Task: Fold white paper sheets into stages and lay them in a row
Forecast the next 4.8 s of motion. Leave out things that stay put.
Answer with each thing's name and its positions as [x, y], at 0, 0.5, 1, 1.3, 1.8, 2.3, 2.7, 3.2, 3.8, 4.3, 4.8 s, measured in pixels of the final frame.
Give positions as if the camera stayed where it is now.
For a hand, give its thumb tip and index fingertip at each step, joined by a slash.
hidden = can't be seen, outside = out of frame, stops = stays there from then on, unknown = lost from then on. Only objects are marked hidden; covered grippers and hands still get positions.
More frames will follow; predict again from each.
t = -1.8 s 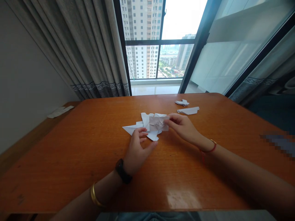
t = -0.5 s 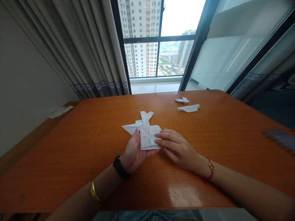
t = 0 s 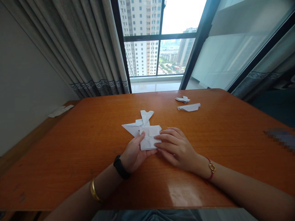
folded white paper square: [150, 138] [165, 163] [163, 160] [162, 155] [164, 159] [148, 138] [145, 144] hidden hidden hidden hidden
folded white paper square: [139, 122] [139, 122] [140, 123] [141, 124] [140, 121] [164, 134] [159, 144] [158, 145] [160, 145] [159, 142] [158, 142]
left hand: [146, 132]/[153, 129] [162, 151]/[170, 153] [161, 148]/[169, 151] [160, 144]/[166, 148] [161, 147]/[170, 149] [149, 130]/[155, 128] [148, 130]/[158, 128] [148, 132]/[158, 133] [153, 135]/[159, 134] [155, 137]/[159, 130] [155, 144]/[153, 145]
right hand: [162, 149]/[156, 147] [155, 129]/[155, 126] [144, 126]/[148, 127] [147, 127]/[148, 125] [145, 127]/[146, 126] [169, 124]/[165, 122] [161, 135]/[158, 132] [162, 135]/[158, 132] [162, 135]/[159, 131] [160, 139]/[160, 137] [162, 141]/[162, 143]

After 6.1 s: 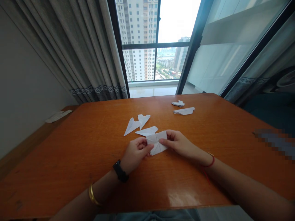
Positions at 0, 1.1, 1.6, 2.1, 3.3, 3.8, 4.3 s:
folded white paper square: [157, 143] [190, 124] [184, 117] [190, 119] stops
left hand: [155, 145]/[153, 144] [153, 143]/[150, 137] [153, 143]/[151, 138] [154, 144]/[152, 140] unknown
right hand: [161, 139]/[159, 139] [190, 129]/[186, 122] [186, 120]/[180, 116] [189, 124]/[185, 119] [177, 112]/[180, 107] [177, 113]/[182, 107] [176, 112]/[179, 109]

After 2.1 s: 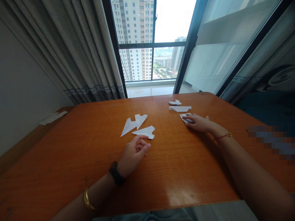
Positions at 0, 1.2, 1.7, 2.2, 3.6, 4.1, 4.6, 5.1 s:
right hand: [185, 123]/[182, 118] [174, 111]/[176, 106] [174, 112]/[178, 106] [173, 111]/[176, 108] [185, 102]/[185, 101] [179, 110]/[180, 107] [183, 121]/[182, 117] [152, 141]/[149, 128]

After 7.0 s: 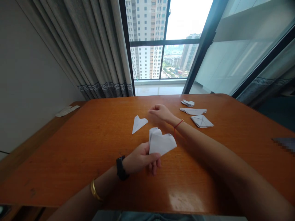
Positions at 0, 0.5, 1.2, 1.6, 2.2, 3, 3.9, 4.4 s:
folded white paper triangle: [154, 131] [145, 126] [152, 122] [151, 125] [151, 125] hidden hidden hidden
folded white paper triangle: [161, 144] [153, 135] [156, 133] [155, 136] [156, 136] [166, 143] [169, 141] [171, 137]
folded white paper triangle: [139, 123] [138, 134] [187, 161] [194, 164] [192, 171] [178, 149] hidden hidden
left hand: [162, 153]/[159, 161] [156, 144]/[154, 150] [159, 139]/[157, 141] [158, 143]/[156, 144] [157, 139]/[154, 147] [166, 150]/[161, 155] [159, 143]/[158, 146] [155, 138]/[153, 129]
right hand: [149, 112]/[150, 114] [152, 134]/[150, 130] [182, 164]/[170, 146] [186, 164]/[183, 150] [188, 168]/[186, 158] [175, 149]/[170, 137] [171, 144]/[171, 143] [173, 139]/[172, 138]

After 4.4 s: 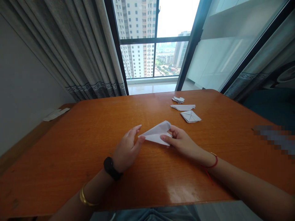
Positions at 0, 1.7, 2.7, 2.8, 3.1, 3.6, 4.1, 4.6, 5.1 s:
folded white paper triangle: [158, 134] [203, 130] stops
left hand: [144, 137]/[143, 128] [147, 141]/[146, 133] [140, 140]/[161, 138] [140, 140]/[164, 140] [151, 149]/[154, 134] [156, 157]/[159, 138] [158, 159]/[163, 151] [157, 156]/[162, 148] [158, 155]/[162, 155]
right hand: [161, 136]/[161, 135] [203, 131]/[210, 129] [153, 176]/[139, 166] [153, 174]/[137, 166] [157, 161]/[144, 156] [156, 162]/[144, 151] [157, 159]/[144, 153] stops

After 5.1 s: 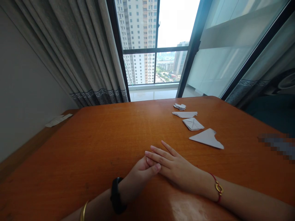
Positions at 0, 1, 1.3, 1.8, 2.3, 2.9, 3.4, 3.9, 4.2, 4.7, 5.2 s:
left hand: [161, 166]/[165, 165] [162, 165]/[164, 169] [163, 166]/[166, 168] [163, 166]/[165, 172] [163, 165]/[165, 170] [163, 166]/[165, 171] [163, 166]/[164, 170] [163, 165]/[163, 171] [163, 166]/[162, 172] [162, 166]/[163, 171] [163, 166]/[165, 170]

